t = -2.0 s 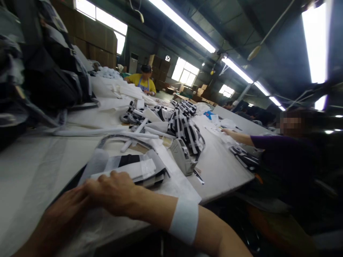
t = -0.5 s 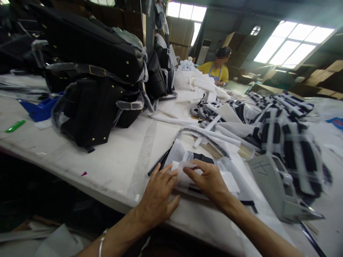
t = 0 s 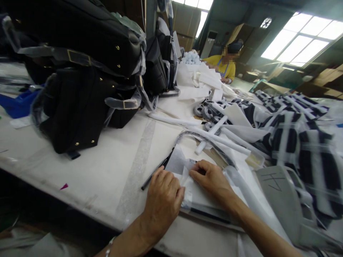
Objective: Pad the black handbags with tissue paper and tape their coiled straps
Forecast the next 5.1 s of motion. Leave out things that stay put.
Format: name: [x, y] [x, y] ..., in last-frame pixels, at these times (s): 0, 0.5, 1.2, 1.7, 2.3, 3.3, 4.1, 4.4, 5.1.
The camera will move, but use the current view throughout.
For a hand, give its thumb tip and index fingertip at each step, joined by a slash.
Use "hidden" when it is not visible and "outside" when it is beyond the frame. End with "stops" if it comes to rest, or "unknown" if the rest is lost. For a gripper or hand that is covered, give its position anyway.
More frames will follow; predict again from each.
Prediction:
black handbag wrapped in tissue paper: [201, 194] [203, 193] [212, 193] [210, 188] [206, 185] [205, 183] [213, 193] [209, 193] [204, 189]
strip of clear tape: hidden hidden hidden hidden hidden [335, 212] outside [277, 231] [188, 176]
left hand: [181, 184]/[179, 193] [185, 181]/[185, 182] [191, 197]/[193, 190] [192, 203]/[191, 185] [190, 201]/[189, 183] [184, 199]/[186, 183] [190, 195]/[193, 188] [191, 194]/[194, 189] [190, 193]/[192, 184]
right hand: [193, 172]/[194, 176] [191, 168]/[193, 170] [241, 170]/[237, 165] [338, 224]/[332, 234] [320, 207]/[317, 209] outside outside unknown

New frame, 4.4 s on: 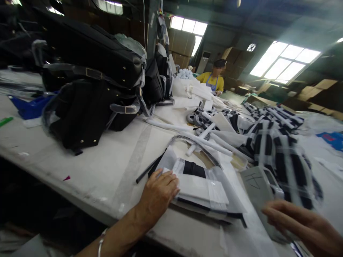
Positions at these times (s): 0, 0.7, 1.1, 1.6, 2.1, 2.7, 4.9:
black handbag wrapped in tissue paper: [193, 184] [189, 182] [189, 181] [191, 182] [186, 183] [187, 187] hidden
strip of clear tape: [253, 221] [177, 173] [179, 166] [179, 172] [176, 172] [178, 178] hidden
left hand: [178, 186]/[181, 182] [177, 184]/[179, 178] [178, 184]/[178, 178] [176, 185]/[178, 179] [178, 187]/[178, 179] [177, 188]/[178, 182] [201, 129]/[201, 127]

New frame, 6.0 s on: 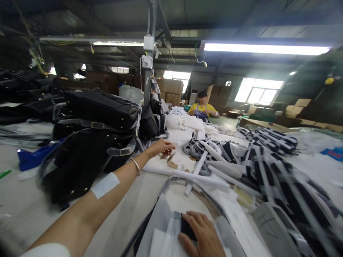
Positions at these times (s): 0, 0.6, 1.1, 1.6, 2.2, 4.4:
black handbag wrapped in tissue paper: [185, 237] [188, 253] stops
paper hang tag with string: [167, 155] [157, 204] [158, 197] [183, 210] [184, 171] [162, 185]
left hand: [178, 146]/[175, 150] [186, 172]/[185, 171] [176, 171]/[177, 167] [177, 194]/[181, 197] [162, 181]/[168, 179] [155, 182]/[157, 185]
right hand: [184, 235]/[182, 218] [174, 183]/[177, 187] [169, 179]/[169, 172] [176, 174]/[177, 178] [181, 167]/[184, 171] [160, 185]/[162, 189]

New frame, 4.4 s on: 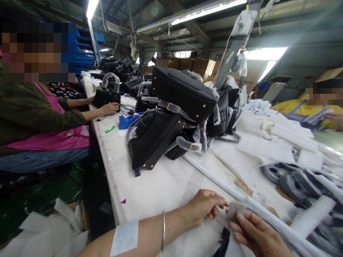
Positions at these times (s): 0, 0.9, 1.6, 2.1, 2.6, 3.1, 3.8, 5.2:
black handbag wrapped in tissue paper: [223, 246] outside outside outside outside outside outside outside
paper hang tag with string: [235, 212] [224, 211] [211, 205] [210, 197] [188, 221] [194, 218] hidden hidden
coiled strap in plastic wrap: hidden hidden hidden [335, 238] [335, 238] [335, 238] [335, 238] [310, 223]
left hand: [228, 203]/[228, 207] [229, 214]/[231, 197] [211, 207]/[212, 210] [217, 199]/[220, 199] [223, 204]/[217, 210] [235, 218]/[236, 208] [242, 216]/[245, 221] [237, 220]/[236, 224]
right hand: [239, 215]/[234, 218] [228, 210]/[233, 217] [237, 210]/[234, 212] [224, 227]/[215, 217] outside outside outside [318, 220]/[313, 215]

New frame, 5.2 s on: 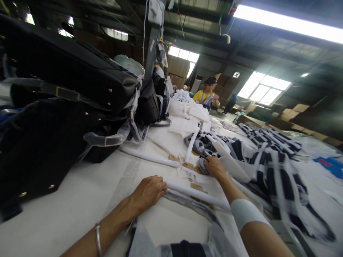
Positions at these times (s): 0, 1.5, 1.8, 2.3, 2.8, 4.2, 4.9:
black handbag wrapped in tissue paper: [180, 250] outside outside outside outside outside outside
coiled strap in plastic wrap: [204, 166] [164, 205] [167, 204] [169, 199] stops
small tan tape strip: hidden hidden hidden hidden hidden [212, 195] [171, 208]
left hand: [163, 192]/[163, 195] [162, 189]/[168, 184] [164, 191]/[166, 185] [165, 187]/[166, 186] [165, 187]/[167, 187] [164, 189]/[165, 189] [165, 187]/[167, 185]
right hand: [206, 162]/[205, 160] [169, 192]/[164, 182] [169, 193]/[169, 187] [227, 198]/[225, 200] [254, 221]/[248, 224] [229, 201]/[218, 186] [176, 214]/[171, 220]

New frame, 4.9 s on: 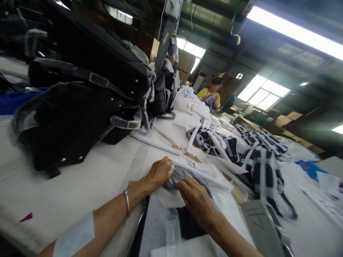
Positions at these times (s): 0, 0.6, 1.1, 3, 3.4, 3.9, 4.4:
black handbag wrapped in tissue paper: [188, 234] [189, 232] [189, 232] [190, 229] stops
coiled strap in plastic wrap: [175, 178] [176, 178] [174, 181] [175, 178] [173, 177] [178, 180] [180, 183]
small tan tape strip: [177, 182] hidden hidden [179, 178] [175, 157] [176, 160] [179, 170]
left hand: [171, 168]/[172, 167] [171, 168]/[173, 167] [172, 169]/[173, 169] [178, 163]/[173, 166] [176, 164]/[171, 165] [174, 165]/[172, 168] [182, 176]/[176, 169]
right hand: [182, 186]/[177, 190] [179, 179]/[175, 182] [176, 176]/[176, 179] [179, 172]/[173, 167] [177, 169]/[172, 167] [177, 169]/[180, 170] [179, 176]/[181, 170]

